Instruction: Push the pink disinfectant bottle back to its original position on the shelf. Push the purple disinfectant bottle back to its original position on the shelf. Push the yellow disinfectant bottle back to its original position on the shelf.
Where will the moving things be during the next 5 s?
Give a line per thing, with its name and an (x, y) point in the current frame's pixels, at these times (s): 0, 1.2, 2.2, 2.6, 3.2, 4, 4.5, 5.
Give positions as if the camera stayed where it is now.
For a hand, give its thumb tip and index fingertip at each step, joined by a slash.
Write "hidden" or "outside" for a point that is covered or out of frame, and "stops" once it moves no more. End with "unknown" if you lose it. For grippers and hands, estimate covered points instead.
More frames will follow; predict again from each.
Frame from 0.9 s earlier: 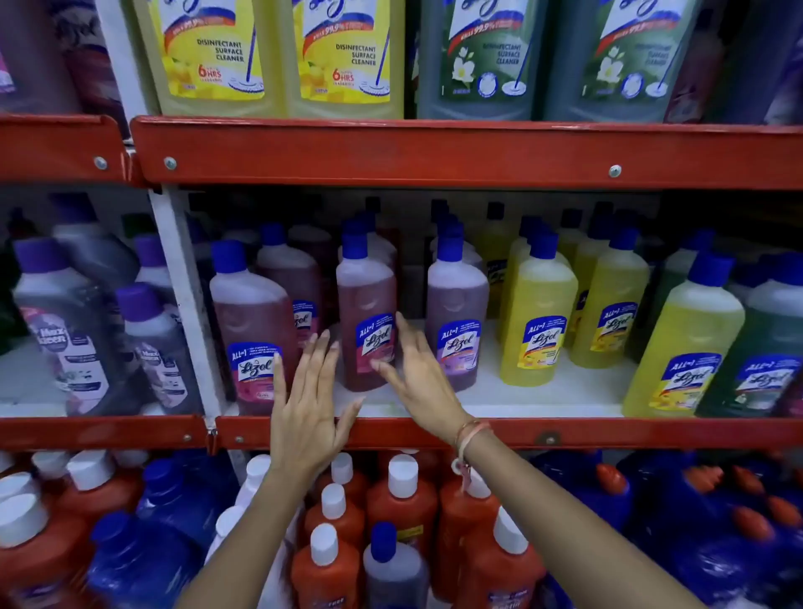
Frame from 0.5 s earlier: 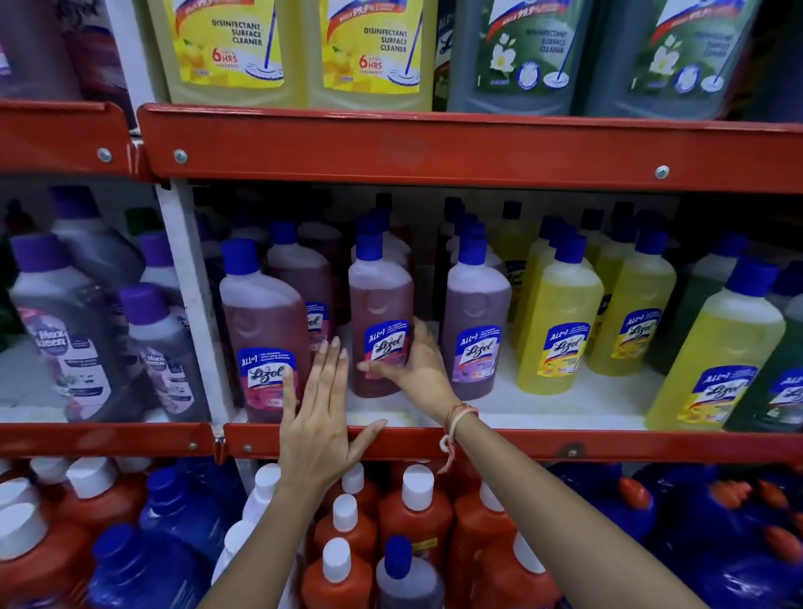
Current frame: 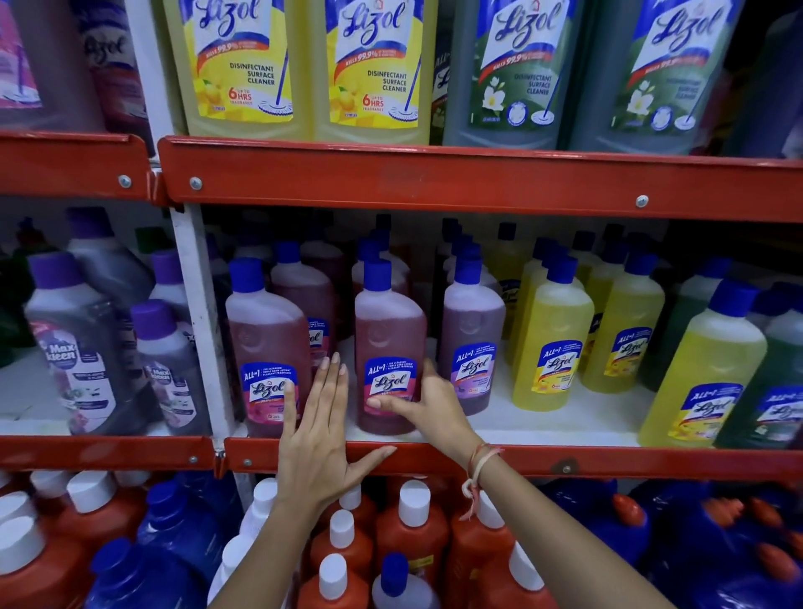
purple Lizol disinfectant bottle: (472, 339) (469, 341) (487, 364) stops
yellow Lizol disinfectant bottle: (553, 337) (553, 337) (553, 337) (552, 337) (565, 364) (577, 367) stops
left hand: (390, 435)/(339, 371) (395, 443)/(340, 378) (393, 440)/(336, 383) (394, 441)/(338, 380) (391, 440)/(334, 378) (353, 423)/(368, 390) (340, 419)/(359, 380) (327, 410)/(354, 381)
right hand: (372, 399)/(405, 369) (449, 379)/(471, 353) (548, 367)/(578, 345) (540, 374)/(558, 351) (566, 415)/(567, 387) (490, 409)/(466, 396) (414, 390)/(401, 381) (417, 397)/(410, 375)

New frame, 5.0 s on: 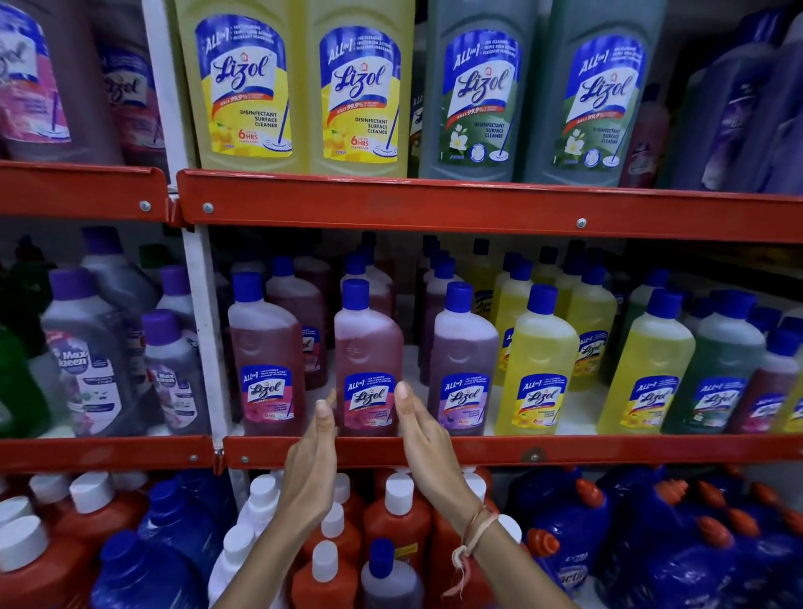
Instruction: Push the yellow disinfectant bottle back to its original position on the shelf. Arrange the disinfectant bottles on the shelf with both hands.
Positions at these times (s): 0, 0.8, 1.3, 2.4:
yellow Lizol disinfectant bottle: (538, 365) (538, 365) (538, 365) (560, 364)
left hand: (321, 401)/(343, 380) (442, 391)/(436, 360) (458, 405)/(475, 402) (543, 385)/(552, 385)
right hand: (399, 390)/(394, 374) (494, 391)/(496, 367) (579, 387)/(546, 387) (591, 389)/(558, 398)

